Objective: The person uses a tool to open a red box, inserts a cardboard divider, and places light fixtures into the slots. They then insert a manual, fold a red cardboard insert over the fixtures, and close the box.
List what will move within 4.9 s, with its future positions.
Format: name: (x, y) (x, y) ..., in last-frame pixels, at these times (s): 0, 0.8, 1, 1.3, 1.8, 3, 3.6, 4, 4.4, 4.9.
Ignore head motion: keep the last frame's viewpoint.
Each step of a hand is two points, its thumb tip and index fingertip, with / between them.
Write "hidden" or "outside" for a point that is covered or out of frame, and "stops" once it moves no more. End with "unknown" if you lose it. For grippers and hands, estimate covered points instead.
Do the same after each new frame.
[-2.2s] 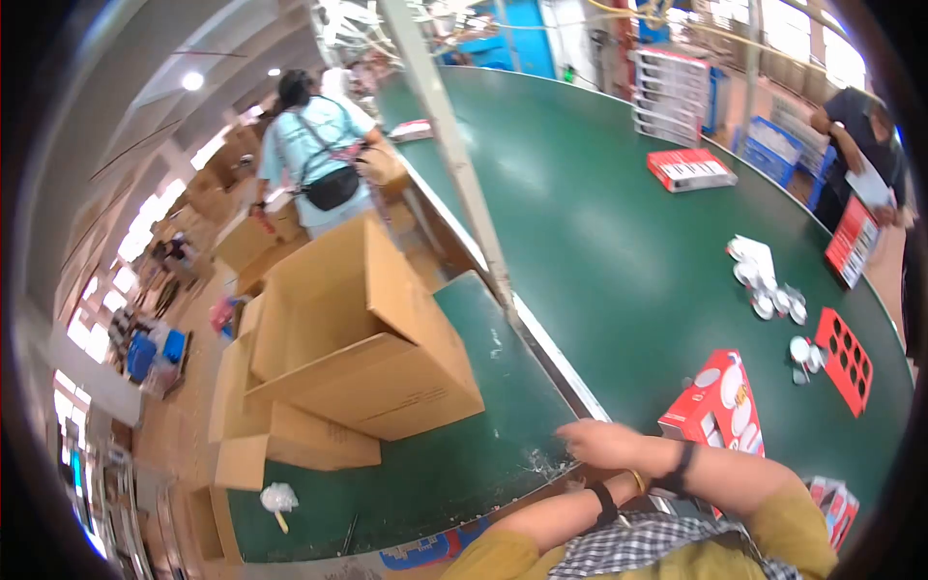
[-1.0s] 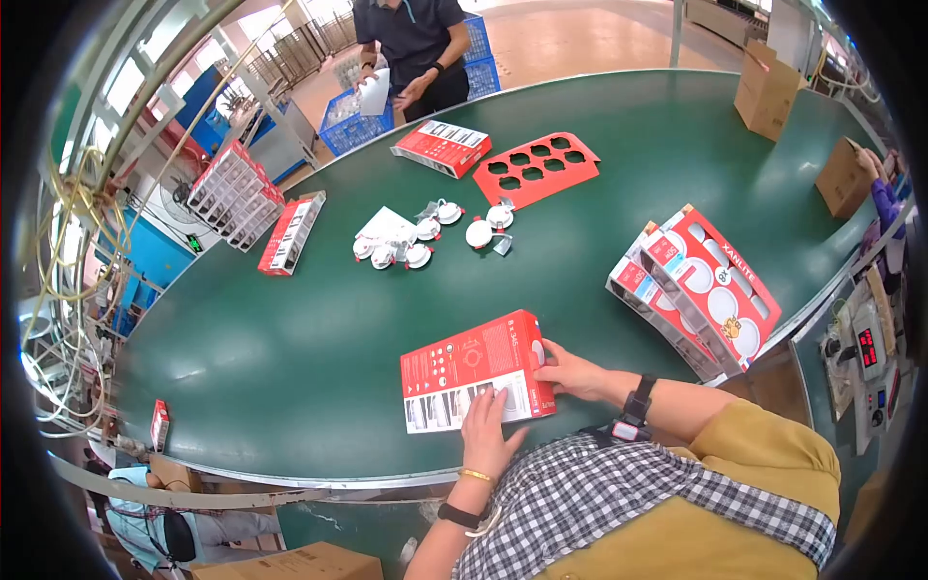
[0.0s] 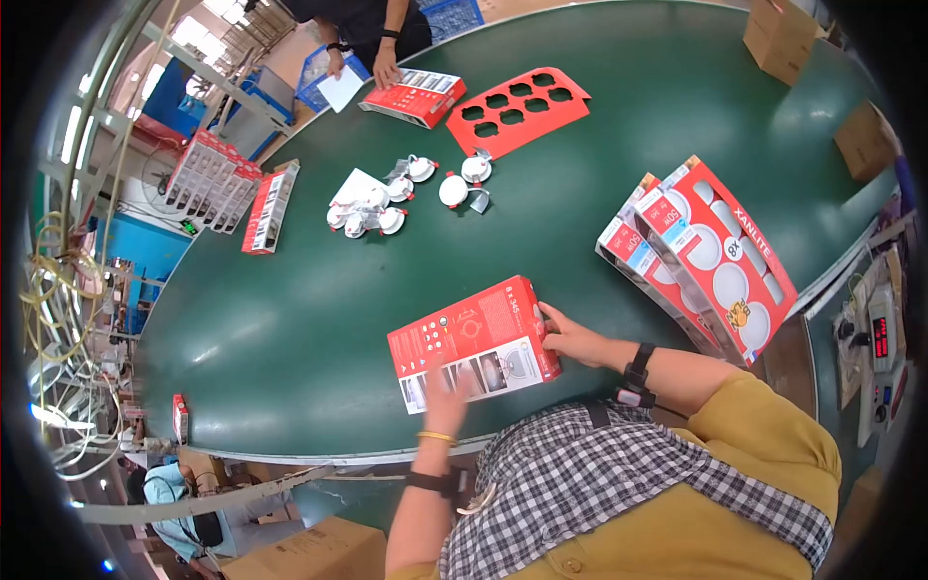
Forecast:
red Xanlite product box: (473, 347) (457, 345) (458, 342) (458, 341) (466, 342) (440, 351) (436, 365) (439, 356) (415, 346) (423, 382)
cardboard tray of eight light fixtures: hidden hidden hidden hidden hidden hidden hidden hidden (442, 347) (450, 373)
left hand: (466, 375)/(441, 355) (397, 376)/(401, 379) (395, 377)/(401, 378) (392, 378)/(399, 377) (395, 374)/(396, 372) (374, 372)/(391, 366) (367, 378)/(394, 378) (374, 372)/(396, 376) (420, 319)/(408, 286) (409, 295)/(407, 288)
right hand: (540, 343)/(537, 306) (522, 340)/(524, 315) (532, 338)/(525, 314) (548, 329)/(532, 305) (527, 314)/(531, 313) (505, 330)/(522, 343) (515, 336)/(532, 347) (524, 333)/(539, 343) (477, 336)/(498, 339) (476, 354)/(495, 353)

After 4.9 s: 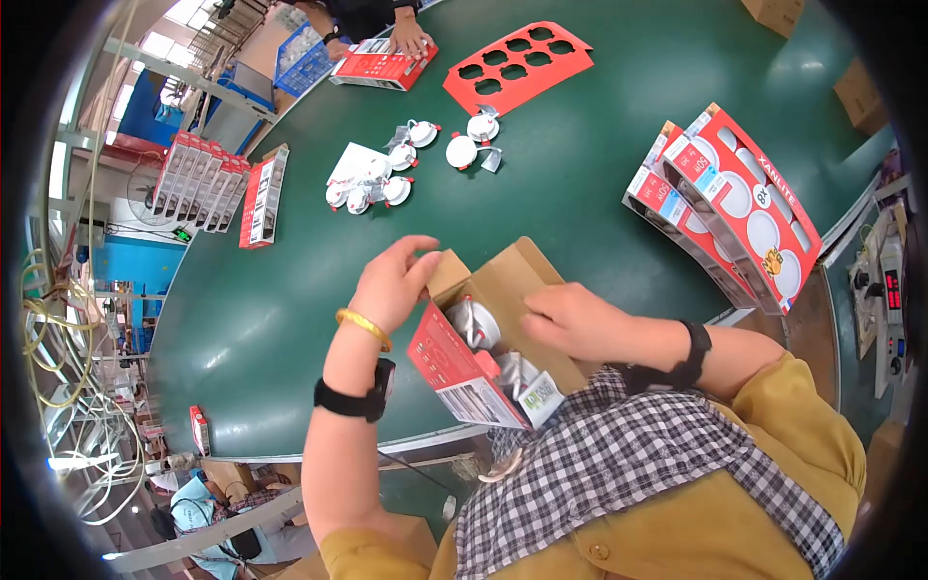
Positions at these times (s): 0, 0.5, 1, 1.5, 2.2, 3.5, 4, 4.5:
red Xanlite product box: (471, 362) (452, 345) (457, 312) (485, 307) (435, 352) (398, 349) stops
cardboard tray of eight light fixtures: (496, 348) (476, 331) (533, 288) (583, 288) (528, 307) (515, 308) stops
white paper manual: hidden hidden hidden hidden (520, 316) (504, 309) (507, 331) (414, 445)
left hand: (440, 265)/(435, 257) (531, 420)/(513, 392) (483, 416)/(482, 399) (400, 332)/(413, 331) (355, 376)/(366, 370) (492, 286)/(491, 266) (472, 330)/(478, 318) (385, 428)/(387, 420)
right hand: (525, 322)/(543, 319) (501, 304)/(525, 311) (542, 277)/(549, 288) (571, 274)/(568, 282) (579, 260)/(582, 269) (535, 287)/(532, 277) (567, 256)/(558, 255) (558, 257)/(551, 239)

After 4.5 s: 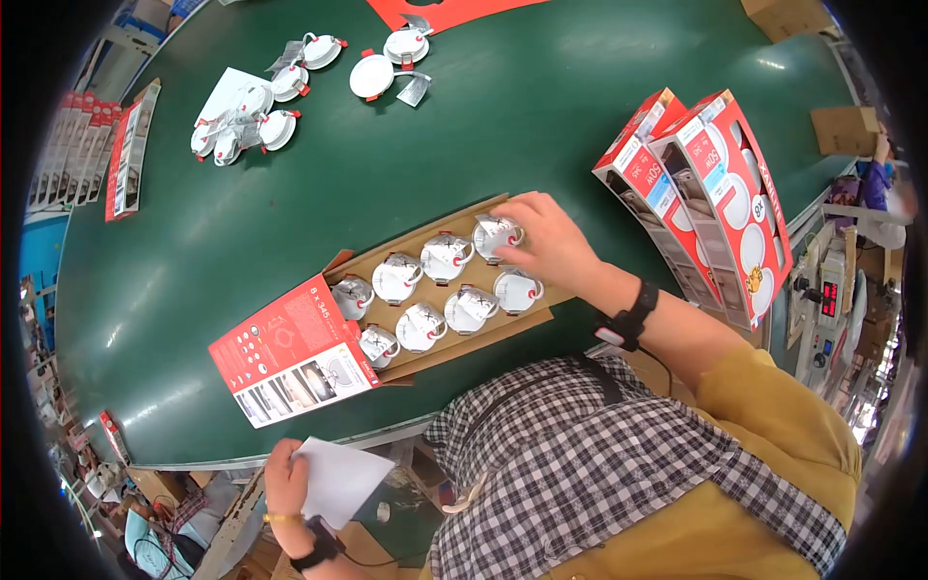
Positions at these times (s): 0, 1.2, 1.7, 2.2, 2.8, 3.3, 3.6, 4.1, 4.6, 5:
white paper manual: (338, 480) (339, 447) stops
left hand: (298, 461)/(297, 449) (482, 287)/(482, 256) (482, 288)/(481, 255) (483, 288)/(481, 256) (481, 288)/(482, 256) (494, 337)/(506, 313) (496, 334)/(506, 311) (496, 330)/(505, 310) (492, 330)/(504, 311) (434, 309)/(430, 282)
right hand: (507, 241)/(501, 216) (488, 239)/(485, 224) (486, 238)/(482, 224) (483, 237)/(482, 224) (507, 230)/(500, 216) (523, 291)/(523, 287) (508, 293)/(510, 287) (509, 291)/(510, 292) (475, 284)/(470, 280) (436, 262)/(433, 259)

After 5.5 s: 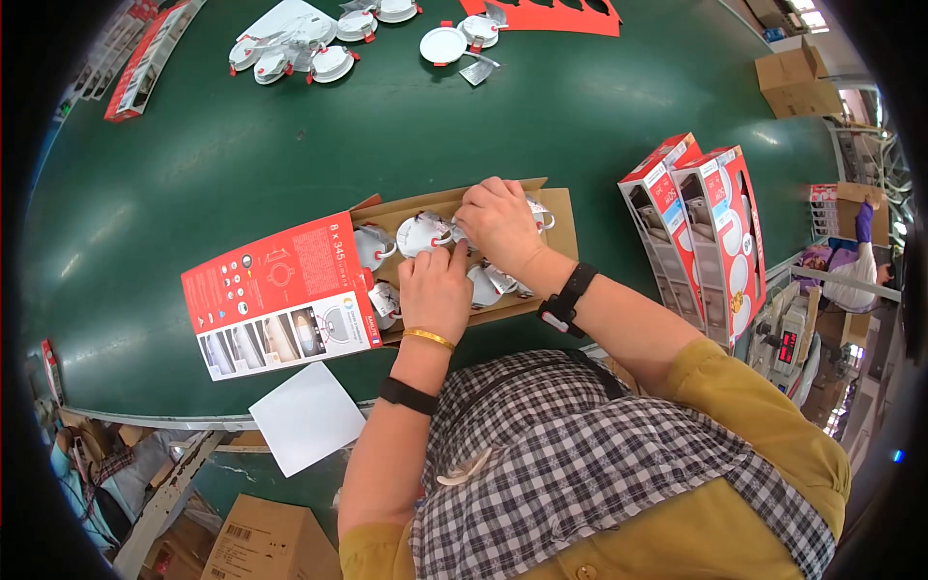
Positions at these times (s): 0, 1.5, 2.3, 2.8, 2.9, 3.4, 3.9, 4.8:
cardboard tray of eight light fixtures: (452, 258) (452, 258) (452, 258) (498, 250) (510, 245) stops
left hand: (459, 275)/(463, 242) (458, 276)/(462, 245) (257, 335)/(234, 318) (222, 334)/(200, 320) (221, 334)/(200, 320) (413, 336)/(420, 312) (451, 338)/(454, 313) (448, 330)/(447, 302)
right hand: (466, 223)/(466, 220) (463, 224)/(464, 221) (585, 236)/(590, 231) (601, 238)/(598, 245) (611, 238)/(608, 245) (542, 292)/(529, 272) (483, 281)/(471, 269) (436, 282)/(440, 277)

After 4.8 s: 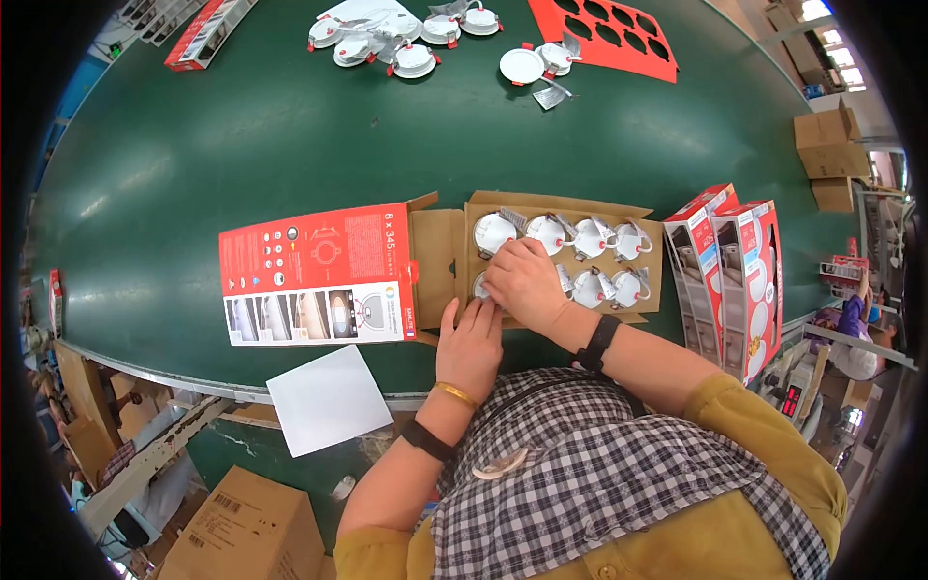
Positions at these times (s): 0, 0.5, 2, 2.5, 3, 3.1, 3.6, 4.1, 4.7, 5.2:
left hand: (493, 335)/(497, 308) (493, 332)/(497, 307) (492, 279)/(493, 250) (494, 278)/(494, 255) (494, 278)/(494, 251) (495, 277)/(494, 251) (493, 276)/(498, 253) (538, 283)/(544, 263) (539, 326)/(541, 304) (538, 324)/(536, 300)
right hand: (490, 286)/(494, 282) (491, 287)/(493, 283) (493, 227)/(492, 220) (489, 226)/(492, 225) (489, 224)/(493, 225) (497, 220)/(498, 218) (579, 225)/(580, 220) (560, 229)/(559, 223) (548, 283)/(549, 277) (540, 286)/(543, 282)

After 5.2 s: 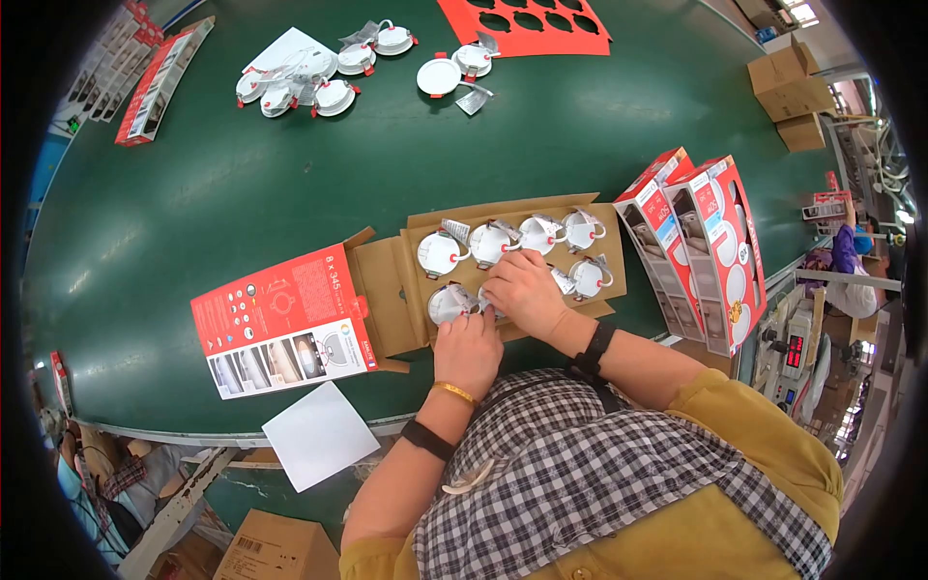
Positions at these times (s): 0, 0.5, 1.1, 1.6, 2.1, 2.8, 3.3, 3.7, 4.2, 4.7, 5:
left hand: (495, 333)/(489, 310) (496, 333)/(490, 313) (494, 332)/(488, 315) (494, 332)/(489, 309) (494, 333)/(490, 310) (506, 336)/(506, 310) (509, 336)/(510, 311) (493, 333)/(492, 311) (406, 328)/(399, 306) (406, 311)/(400, 290) (415, 302)/(411, 275)
right hand: (489, 296)/(491, 292) (489, 295)/(492, 294) (490, 298)/(491, 294) (495, 295)/(492, 290) (528, 263)/(522, 254) (575, 274)/(572, 266) (558, 248)/(553, 236) (616, 257)/(612, 246) (633, 276)/(630, 263) (624, 266)/(614, 259) (616, 269)/(604, 258)

